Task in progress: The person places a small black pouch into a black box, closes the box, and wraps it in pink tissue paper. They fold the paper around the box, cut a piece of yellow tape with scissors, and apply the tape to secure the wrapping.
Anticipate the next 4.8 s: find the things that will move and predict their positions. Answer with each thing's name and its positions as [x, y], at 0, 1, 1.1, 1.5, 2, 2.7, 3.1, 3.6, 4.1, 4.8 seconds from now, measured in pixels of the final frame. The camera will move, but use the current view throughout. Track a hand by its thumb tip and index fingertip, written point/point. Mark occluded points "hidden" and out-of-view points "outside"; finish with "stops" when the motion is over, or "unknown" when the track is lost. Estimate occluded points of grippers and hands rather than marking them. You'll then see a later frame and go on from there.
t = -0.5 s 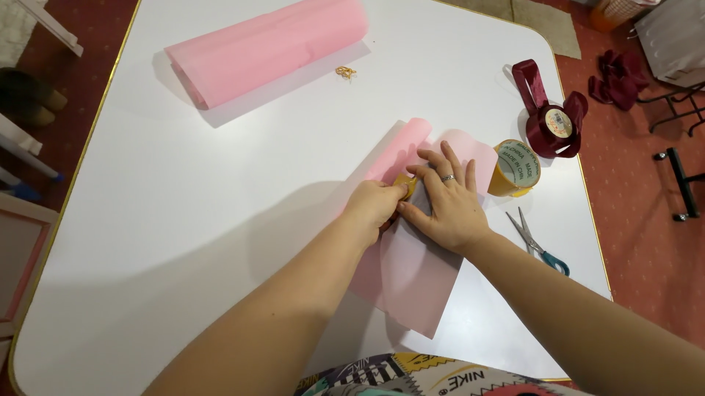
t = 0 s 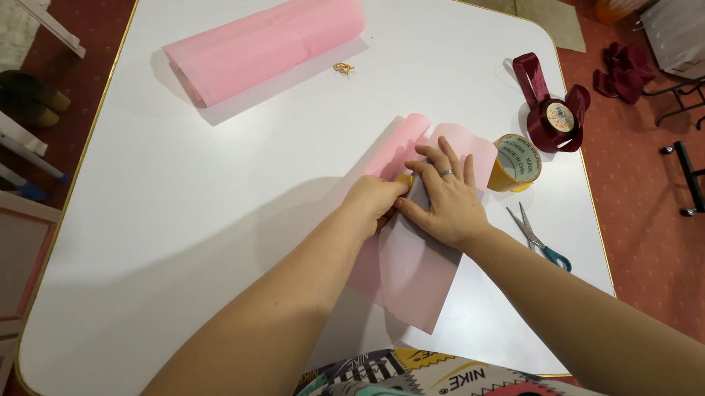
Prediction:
pink tissue paper sheet: [409, 229] [404, 228] [404, 227] [399, 229] [398, 226] [390, 221] [388, 214] [382, 205] [390, 197] [453, 229]
left hand: [408, 180]/[408, 192] [406, 183]/[388, 191] [400, 190]/[390, 183] [392, 203]/[411, 179] [385, 209]/[401, 204] [355, 219]/[358, 202] [315, 178]/[311, 155] [345, 169]/[323, 115] [378, 147]/[372, 122] [503, 274]/[482, 248]
right hand: [400, 205]/[409, 168] [398, 205]/[408, 167] [402, 200]/[408, 167] [405, 198]/[408, 165] [402, 202]/[405, 192] [405, 199]/[406, 190] [400, 201]/[419, 155] [397, 206]/[409, 189] [425, 178]/[431, 157] [491, 225]/[479, 217]

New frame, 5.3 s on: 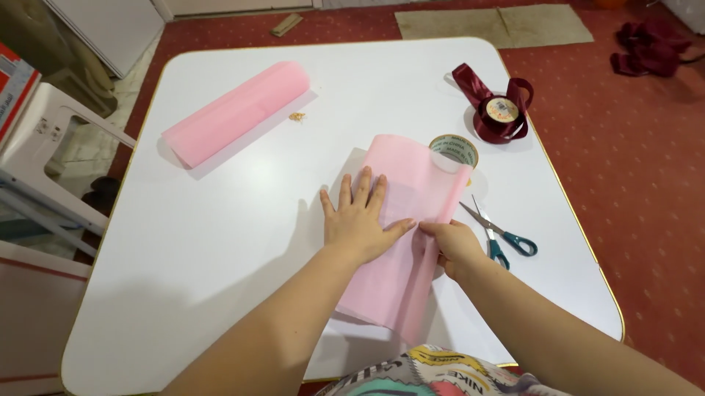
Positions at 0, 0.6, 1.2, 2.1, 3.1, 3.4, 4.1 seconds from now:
pink tissue paper sheet: [399, 229] [370, 207] [329, 200] [360, 206] [407, 230] [400, 230] [406, 232]
left hand: [407, 224]/[378, 179] [368, 194]/[339, 141] [302, 134]/[301, 135] [363, 141]/[365, 138] [394, 188]/[404, 196] [412, 210]/[416, 198] [415, 226]/[425, 211]
right hand: [426, 223]/[425, 221] [425, 161]/[392, 166] [335, 232]/[341, 214] [356, 235]/[363, 207] [496, 216]/[459, 217] [497, 218]/[463, 234] [454, 223]/[441, 226]

